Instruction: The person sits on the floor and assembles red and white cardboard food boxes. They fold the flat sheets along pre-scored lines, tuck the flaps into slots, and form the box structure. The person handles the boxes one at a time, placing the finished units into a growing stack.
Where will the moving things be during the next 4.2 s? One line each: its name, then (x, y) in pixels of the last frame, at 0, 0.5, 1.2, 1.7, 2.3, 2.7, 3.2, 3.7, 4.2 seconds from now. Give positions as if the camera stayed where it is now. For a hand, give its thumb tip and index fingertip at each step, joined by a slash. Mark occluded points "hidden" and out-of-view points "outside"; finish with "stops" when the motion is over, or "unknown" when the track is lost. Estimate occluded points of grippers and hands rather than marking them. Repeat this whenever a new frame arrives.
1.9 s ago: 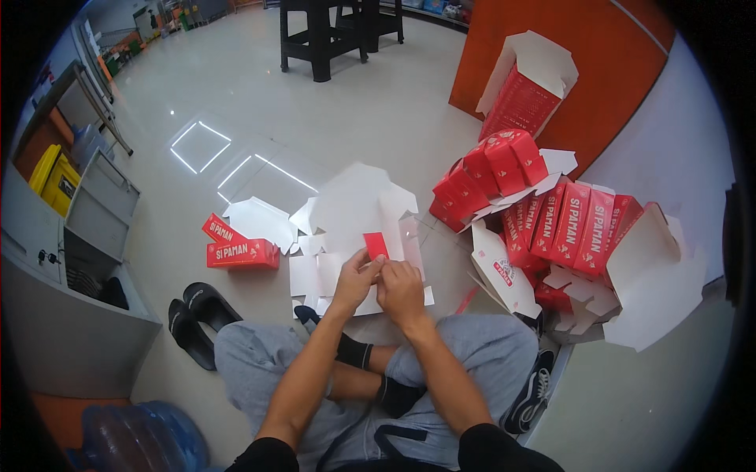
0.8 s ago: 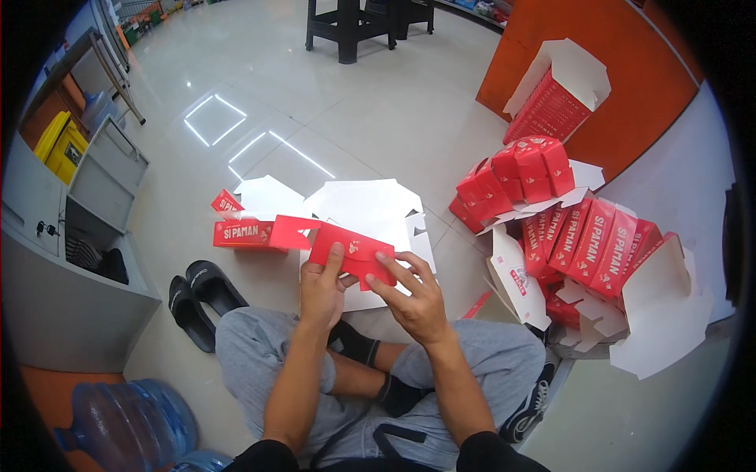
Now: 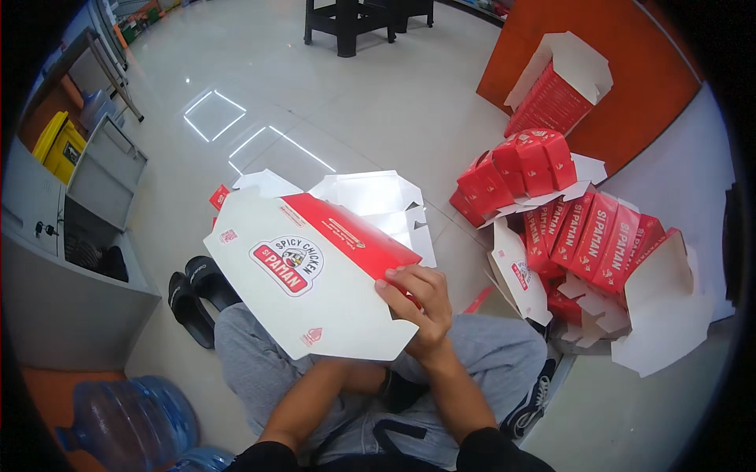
red and white cardboard food box: (319, 265) (339, 288) (334, 285) (338, 271) (392, 245) (428, 263) (415, 265) (425, 268) (430, 273)
left hand: (395, 293)/(390, 275) (389, 289)/(383, 267) (381, 286)/(375, 260) (364, 283)/(370, 251) (334, 260)/(308, 227) (369, 278)/(397, 250) (380, 285)/(397, 259) (389, 286)/(398, 262) (392, 281)/(393, 269)
right hand: (381, 302)/(381, 283) (377, 286)/(381, 272) (379, 281)/(379, 265) (388, 269)/(400, 253) (394, 273)/(398, 284) (418, 248)/(415, 238) (413, 252)/(407, 247) (413, 259)/(407, 258) (409, 261)/(403, 261)

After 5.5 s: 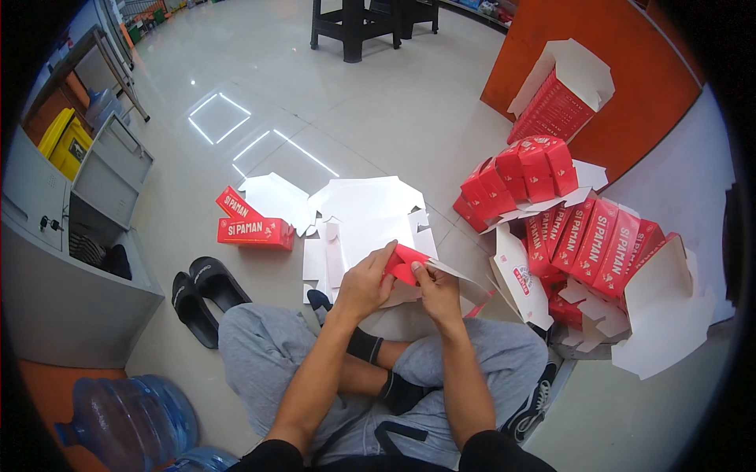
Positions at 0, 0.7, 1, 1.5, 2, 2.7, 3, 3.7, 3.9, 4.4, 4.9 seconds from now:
red and white cardboard food box: (428, 277) (425, 275) (426, 276) (419, 284) (433, 282) (442, 288) (443, 286) (421, 286) (430, 282) (393, 265) (233, 228)
left hand: (398, 276)/(395, 241) (393, 276)/(387, 244) (393, 274)/(388, 243) (389, 258)/(386, 241) (390, 266)/(399, 268) (403, 280)/(408, 284) (408, 279)/(410, 276) (423, 319)/(417, 263) (417, 315)/(416, 268) (366, 280)/(355, 234) (186, 250)/(195, 235)
right hand: (417, 264)/(412, 266) (408, 268)/(414, 277) (403, 273)/(409, 281) (399, 272)/(408, 260) (402, 269)/(398, 271) (414, 273)/(419, 277) (419, 270)/(423, 273) (426, 323)/(420, 279) (422, 314)/(417, 287) (423, 312)/(431, 267) (409, 296)/(416, 262)

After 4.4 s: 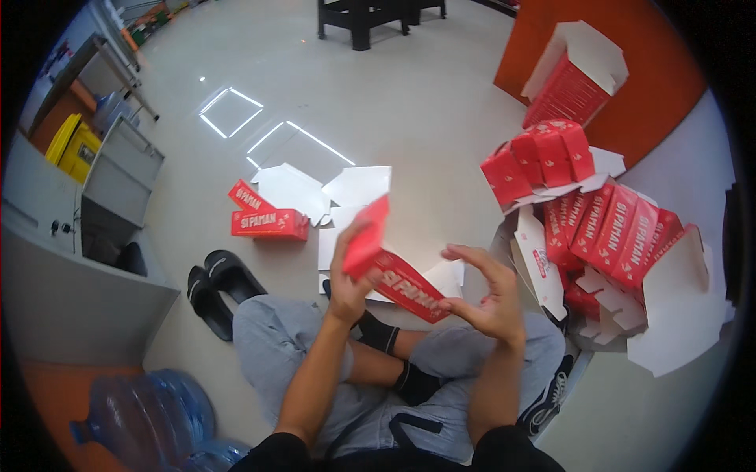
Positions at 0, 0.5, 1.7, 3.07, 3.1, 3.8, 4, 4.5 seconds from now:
red and white cardboard food box: (408, 254) (245, 220) (255, 269) stops
red and white cardboard food box: (352, 201) (352, 201) (395, 234) (395, 236) (395, 234) (404, 203) (366, 197) (337, 210)
left hand: (379, 270)/(367, 222) (197, 245)/(207, 229) (352, 243)/(337, 241) (414, 303)/(395, 261) (413, 302)/(393, 261) (408, 246)/(401, 231) (399, 241)/(397, 232) (363, 223)/(362, 214)
right hand: (438, 302)/(446, 255) (424, 285)/(431, 249) (411, 281)/(406, 275) (417, 276)/(428, 253) (417, 278)/(427, 255) (425, 260)/(428, 237) (411, 264)/(410, 240) (422, 266)/(418, 247)

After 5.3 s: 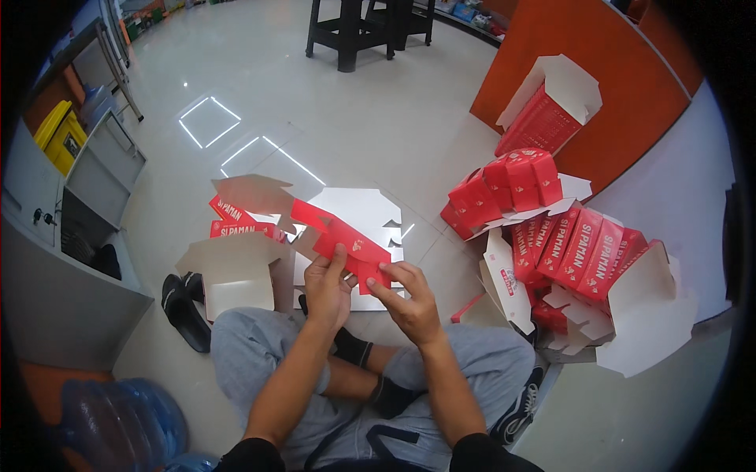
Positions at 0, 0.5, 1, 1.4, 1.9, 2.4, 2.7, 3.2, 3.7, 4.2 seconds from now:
red and white cardboard food box: (307, 230) (313, 246) (319, 229) (323, 261) (337, 299) (331, 297) (328, 287) (338, 285) (361, 265) (407, 227)
left hand: (339, 249)/(348, 242) (364, 266)/(370, 258) (376, 270)/(378, 262) (390, 292)/(387, 277) (372, 313)/(373, 299) (369, 317)/(370, 303) (369, 316)/(370, 301) (371, 310)/(374, 295) (382, 303)/(384, 282) (345, 262)/(298, 235)
right hand: (382, 294)/(371, 279) (381, 285)/(384, 270) (396, 275)/(390, 287) (391, 287)/(407, 262) (387, 292)/(387, 279) (376, 298)/(376, 284) (372, 296)/(375, 285) (378, 292)/(395, 284) (413, 266)/(417, 264) (450, 257)/(436, 261)

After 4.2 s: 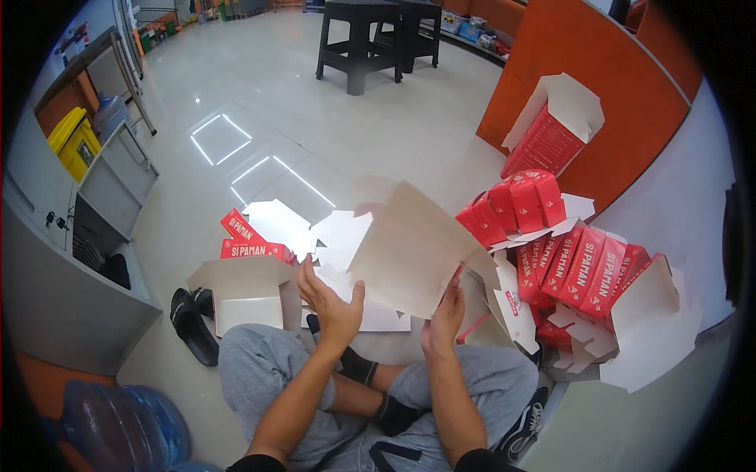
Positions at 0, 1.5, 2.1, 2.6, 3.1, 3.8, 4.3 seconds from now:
red and white cardboard food box: (413, 250) (435, 292) (421, 311) (423, 313) (415, 312) stops
left hand: (353, 284)/(308, 257) (382, 312)/(408, 293) (392, 304)/(392, 279) (388, 305)/(388, 287) (382, 299)/(380, 285) (380, 301)/(381, 292) (387, 306)/(388, 297)
right hand: (455, 279)/(442, 283) (438, 285)/(429, 274) (404, 296)/(395, 293) (419, 288)/(423, 273) (404, 295)/(404, 283) (406, 301)/(407, 292) (409, 306)/(408, 298)

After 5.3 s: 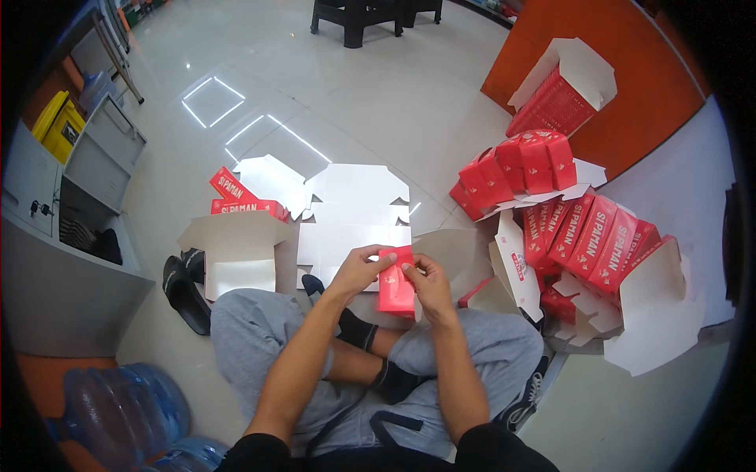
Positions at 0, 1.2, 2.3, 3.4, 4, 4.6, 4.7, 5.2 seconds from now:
red and white cardboard food box: (239, 254) (239, 254) (239, 254) (249, 249) (243, 221) stops
red and white cardboard food box: (428, 274) (415, 298) (300, 204) (227, 205) (232, 185) stops
flat white cardboard box sheet: (356, 224) (356, 224) (356, 224) (379, 233) (391, 233) (387, 228) stops
left hand: (395, 256)/(395, 253) (380, 264)/(389, 263) (262, 232)/(262, 219) (199, 232)/(171, 216) (219, 201)/(193, 207) (353, 286)/(362, 265) stops
right hand: (404, 264)/(399, 261) (398, 287)/(400, 287) (443, 262)/(442, 241) (421, 287)/(422, 271) (425, 292)/(424, 278) (418, 288)/(418, 272) (410, 294)/(414, 272) (407, 292)/(410, 271)

